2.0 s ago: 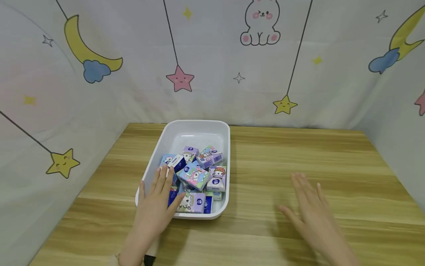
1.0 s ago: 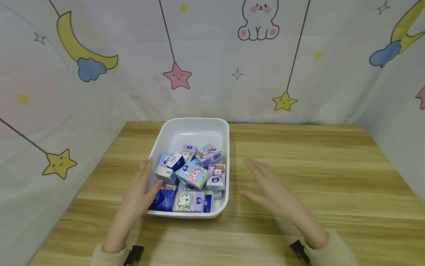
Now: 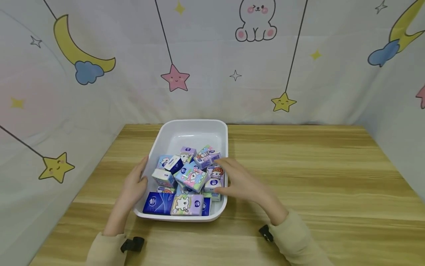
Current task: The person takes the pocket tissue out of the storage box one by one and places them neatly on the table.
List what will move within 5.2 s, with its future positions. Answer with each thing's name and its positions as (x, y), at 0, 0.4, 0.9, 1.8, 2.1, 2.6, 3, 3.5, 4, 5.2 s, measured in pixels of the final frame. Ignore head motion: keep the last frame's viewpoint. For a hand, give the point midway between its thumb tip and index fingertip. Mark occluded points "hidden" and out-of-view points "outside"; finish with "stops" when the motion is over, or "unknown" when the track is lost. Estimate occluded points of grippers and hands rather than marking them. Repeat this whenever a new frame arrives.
purple cartoon tissue pack: (214, 179) (214, 179) (213, 180) (215, 175) (220, 165) (236, 148) (241, 145) (242, 148) (243, 151) (243, 155)
right hand: (211, 174) (209, 175) (208, 177) (209, 172) (214, 164) (230, 148) (235, 145) (235, 147) (236, 150) (237, 153)

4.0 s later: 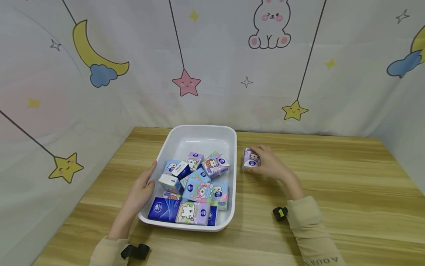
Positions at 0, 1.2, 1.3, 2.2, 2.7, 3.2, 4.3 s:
right hand: (244, 157) (246, 160) (246, 160) (245, 155) (238, 152) (218, 158) (211, 163)

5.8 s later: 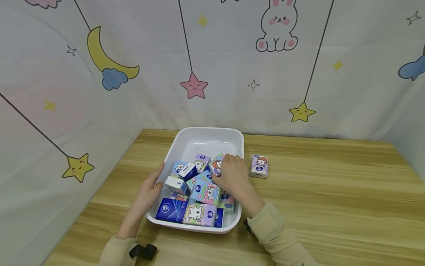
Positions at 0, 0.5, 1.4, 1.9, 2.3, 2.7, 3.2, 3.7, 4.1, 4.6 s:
purple cartoon tissue pack: (221, 167) (221, 166) (223, 160) (226, 158) (231, 156) (241, 155) (251, 157) (262, 157) (270, 159) (274, 162)
right hand: (216, 167) (216, 168) (218, 161) (221, 158) (226, 156) (236, 155) (243, 157) (255, 156) (262, 157) (269, 161)

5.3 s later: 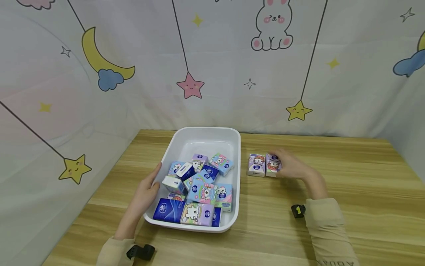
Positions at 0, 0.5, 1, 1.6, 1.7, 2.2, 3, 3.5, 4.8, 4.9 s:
right hand: (268, 163) (267, 163) (267, 164) (266, 163) (266, 163) (254, 153) (226, 155) (221, 160) (213, 164) (213, 164)

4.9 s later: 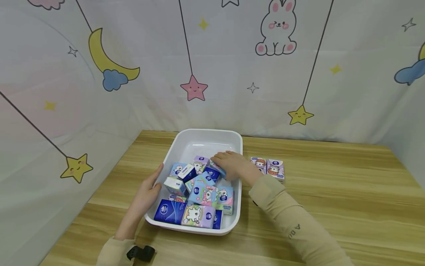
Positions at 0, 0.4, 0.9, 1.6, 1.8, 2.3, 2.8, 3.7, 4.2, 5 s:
light blue cartoon tissue pack: (220, 166) (221, 165) (222, 165) (223, 163) (224, 163) (229, 162) (237, 161) (265, 161) (280, 161) (291, 166)
right hand: (215, 166) (215, 167) (217, 165) (219, 162) (218, 162) (223, 160) (231, 160) (258, 160) (272, 160) (283, 165)

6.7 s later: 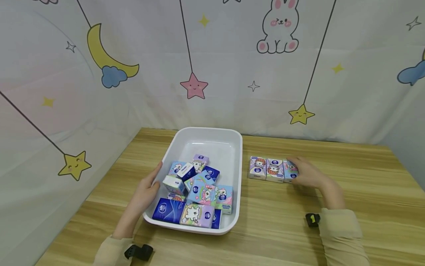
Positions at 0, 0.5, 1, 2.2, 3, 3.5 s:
right hand: (283, 169) (281, 168) (278, 166) (249, 163) (220, 173) (205, 188)

